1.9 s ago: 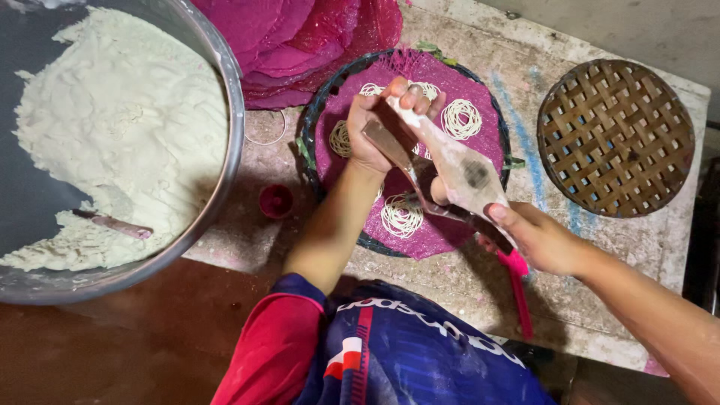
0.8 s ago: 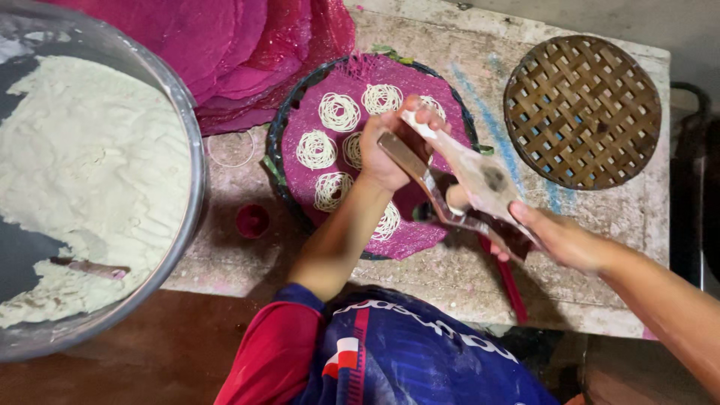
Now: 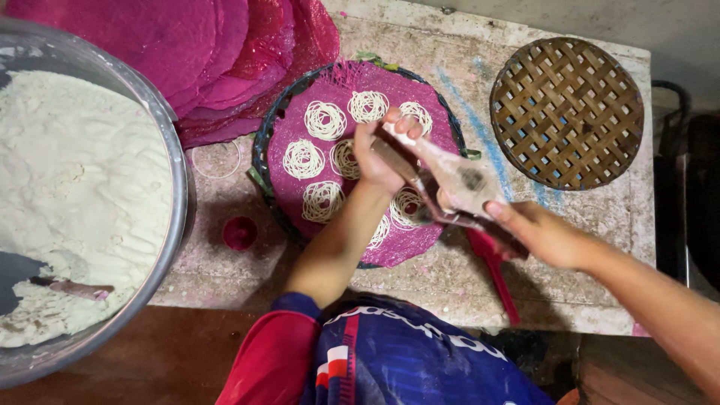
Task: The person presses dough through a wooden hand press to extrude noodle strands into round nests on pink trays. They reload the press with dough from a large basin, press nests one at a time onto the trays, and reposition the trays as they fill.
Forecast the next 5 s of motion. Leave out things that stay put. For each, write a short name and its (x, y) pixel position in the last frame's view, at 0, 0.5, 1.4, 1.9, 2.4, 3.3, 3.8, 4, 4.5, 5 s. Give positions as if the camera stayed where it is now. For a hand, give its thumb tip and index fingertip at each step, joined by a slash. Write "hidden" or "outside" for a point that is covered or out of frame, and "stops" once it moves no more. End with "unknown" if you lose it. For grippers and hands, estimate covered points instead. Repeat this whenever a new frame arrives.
wooden hand press: (452, 183) (454, 178) (468, 142) (463, 139) (474, 131) (537, 179) (565, 184) (565, 194) (569, 207) (401, 196)
round pink mesh sheet: (124, 39) (124, 39) (124, 39) (124, 39) (124, 39) (124, 39) (140, 5) (245, 32) (370, 160) (364, 150)
left hand: (370, 115)/(388, 120) (403, 152)/(422, 173) (384, 50)/(408, 76) (381, 51)/(402, 73) (431, 72)/(458, 93) (186, 39)/(173, 7) outside/(205, 4) (317, 60)/(307, 52) (416, 234)/(415, 210) (276, 122)/(317, 139)
right hand: (495, 204)/(496, 244) (495, 205)/(486, 205) (507, 168)/(502, 191) (499, 161)/(505, 200) (518, 153)/(509, 170) (555, 213)/(518, 190) (576, 216)/(537, 188) (577, 232)/(531, 204) (572, 260)/(530, 224) (447, 196)/(444, 229)

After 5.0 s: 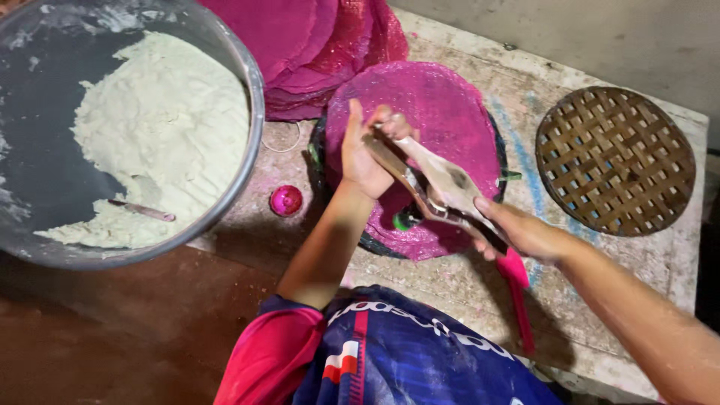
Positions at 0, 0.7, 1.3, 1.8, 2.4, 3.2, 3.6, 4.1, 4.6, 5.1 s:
wooden hand press: (441, 189) (404, 171) (420, 163) (438, 144) (245, 310) (96, 163) (39, 166) (16, 175) (7, 149) (2, 152)
small dough knife: (143, 210) (143, 210) (143, 210) (143, 210) (143, 210) (143, 210) (138, 175) (128, 114) (73, 124) (108, 67)
left hand: (348, 99)/(380, 118) (311, 105)/(336, 129) (383, 142)/(403, 155) (389, 166)/(378, 147) (235, 307)/(262, 269) (91, 204)/(110, 202) (55, 203)/(71, 194) (30, 218)/(40, 204) (31, 183)/(47, 168) (44, 170)/outside
right hand: (484, 201)/(474, 235) (438, 190)/(441, 199) (455, 184)/(464, 198) (465, 175)/(466, 185) (265, 315)/(272, 259) (87, 76)/(29, 53) (179, 209)/(178, 199) (193, 111)/(185, 113) (139, 137)/(96, 109) (174, 73)/(155, 57)

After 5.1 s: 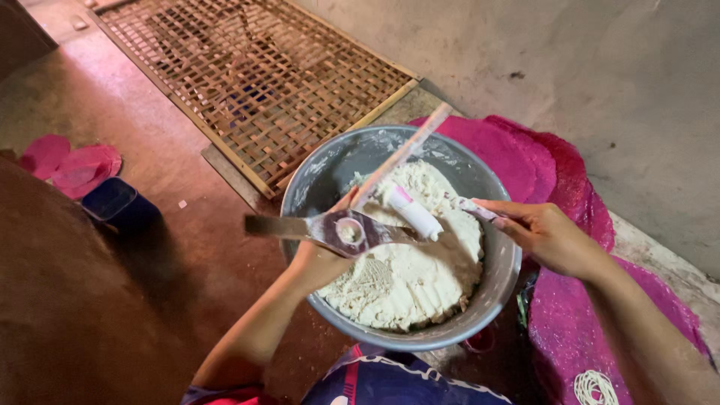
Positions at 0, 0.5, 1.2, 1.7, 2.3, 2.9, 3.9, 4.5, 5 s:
wooden hand press: (354, 225) (360, 214) (365, 236) (329, 194) (363, 219) (358, 229) (523, 330) (644, 391) outside
small dough knife: (467, 206) (428, 200) (383, 247) (387, 249) (412, 245) (383, 241) hidden (380, 294) (380, 294)
dark round tray with pink lining: (610, 341) (610, 341) (610, 341) (610, 341) (610, 341) (610, 341) (610, 341) (610, 341) (596, 355)
left hand: (368, 247)/(351, 187) (380, 236)/(338, 179) (378, 253)/(368, 209) (341, 207)/(321, 165) (353, 215)/(344, 178) (366, 251)/(362, 206) (516, 340)/(517, 320) outside/(621, 393) (513, 322)/(521, 287)
right hand: (498, 222)/(481, 203) (457, 227)/(438, 197) (415, 260)/(395, 239) (415, 271)/(404, 243) (431, 246)/(424, 245) (415, 256)/(409, 245) (615, 393)/(690, 359) outside outside

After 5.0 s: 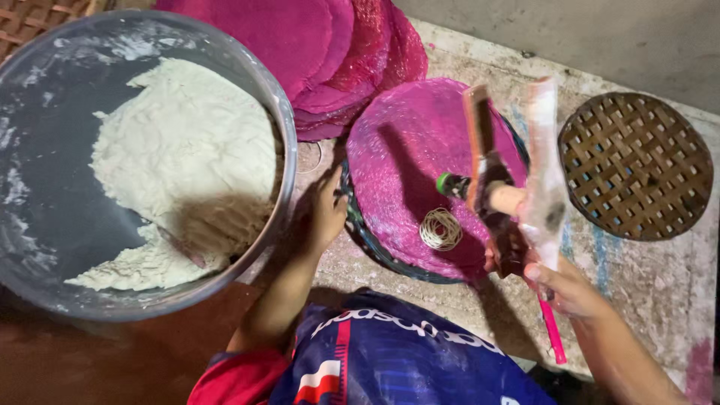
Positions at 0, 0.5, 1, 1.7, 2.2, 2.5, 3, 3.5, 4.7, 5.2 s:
wooden hand press: (515, 197) (455, 226) (427, 192) (447, 170) (452, 167) (478, 164) (449, 185) (401, 169) (418, 138) (484, 142)
left hand: (346, 196)/(340, 158) (365, 137)/(422, 117) (348, 116)/(367, 121) (364, 98)/(386, 100) (388, 162)/(404, 169) (342, 173)/(327, 139) (352, 166)/(368, 131) (315, 104)/(338, 111) (358, 134)/(377, 134) (400, 188)/(409, 178)
right hand: (530, 265)/(511, 228) (509, 248)/(470, 260) (472, 213)/(464, 252) (488, 191)/(486, 219) (488, 193)/(478, 203) (527, 194)/(490, 218) (500, 205)/(470, 235) (440, 188)/(448, 216) (455, 160)/(454, 176) (526, 175)/(485, 188)

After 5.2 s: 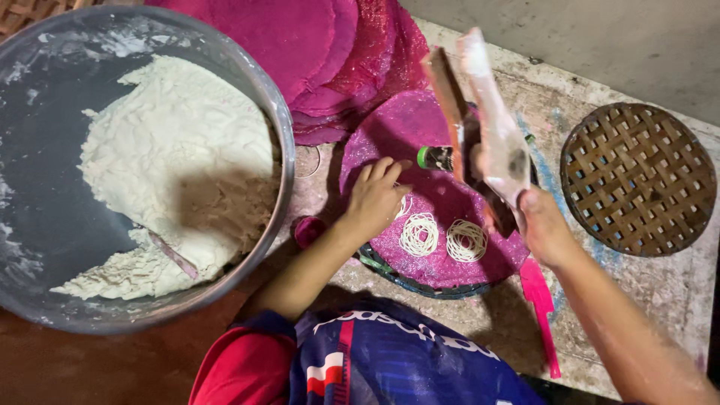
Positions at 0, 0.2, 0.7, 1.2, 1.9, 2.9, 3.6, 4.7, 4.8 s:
wooden hand press: (489, 158) (519, 169) (543, 173) (437, 167) (400, 109) (445, 90) (438, 97) (467, 72) (476, 65)
left hand: (401, 198)/(411, 188) (406, 203)/(406, 197) (396, 194)/(395, 190) (343, 62)/(383, 80) (301, 26)/(335, 53) (378, 112)/(368, 84) (381, 4)/(386, 32) (434, 48)/(451, 80) (445, 49)/(440, 62)
right hand: (533, 196)/(489, 203) (573, 226)/(513, 193) (586, 229)/(531, 200) (479, 174)/(465, 215) (438, 127)/(444, 147) (478, 112)/(471, 134) (470, 111)/(474, 130) (497, 88)/(499, 111) (504, 85)/(504, 109)

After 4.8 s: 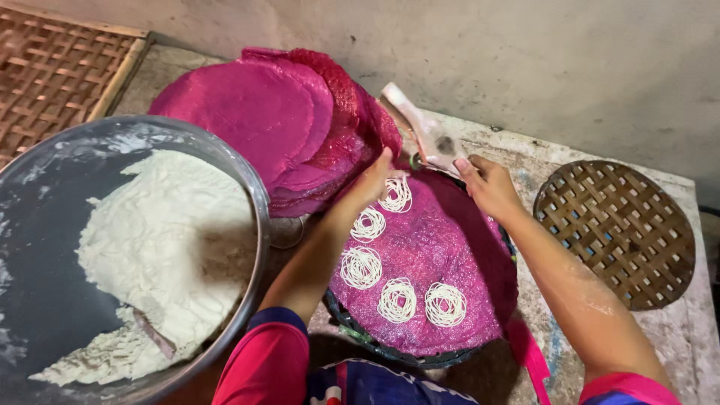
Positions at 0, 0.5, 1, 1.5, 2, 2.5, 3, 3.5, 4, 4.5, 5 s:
wooden hand press: (432, 143) (364, 259) outside (108, 290) outside outside outside (35, 309) (32, 315) (18, 313) outside
small dough knife: (153, 333) (153, 333) (153, 333) (153, 333) (143, 329) (133, 324) (121, 319) (44, 295) (12, 317) outside (29, 304)
left hand: (400, 134)/(403, 141) (380, 274)/(393, 228) outside/(168, 398) (113, 335)/(124, 326) (11, 342)/outside (2, 343)/outside outside (72, 316)/(33, 287) (68, 319)/(42, 290) (63, 314)/(46, 290) (12, 286)/outside
right hand: (457, 160)/(463, 178) (430, 316)/(455, 269) outside/(300, 404) (106, 256)/(73, 241) (163, 292)/(166, 282) (168, 295)/(160, 282) (164, 314)/(141, 305) (99, 284)/(79, 278) (94, 293)/(80, 287) (59, 320)/(26, 308) (96, 313)/(47, 286)

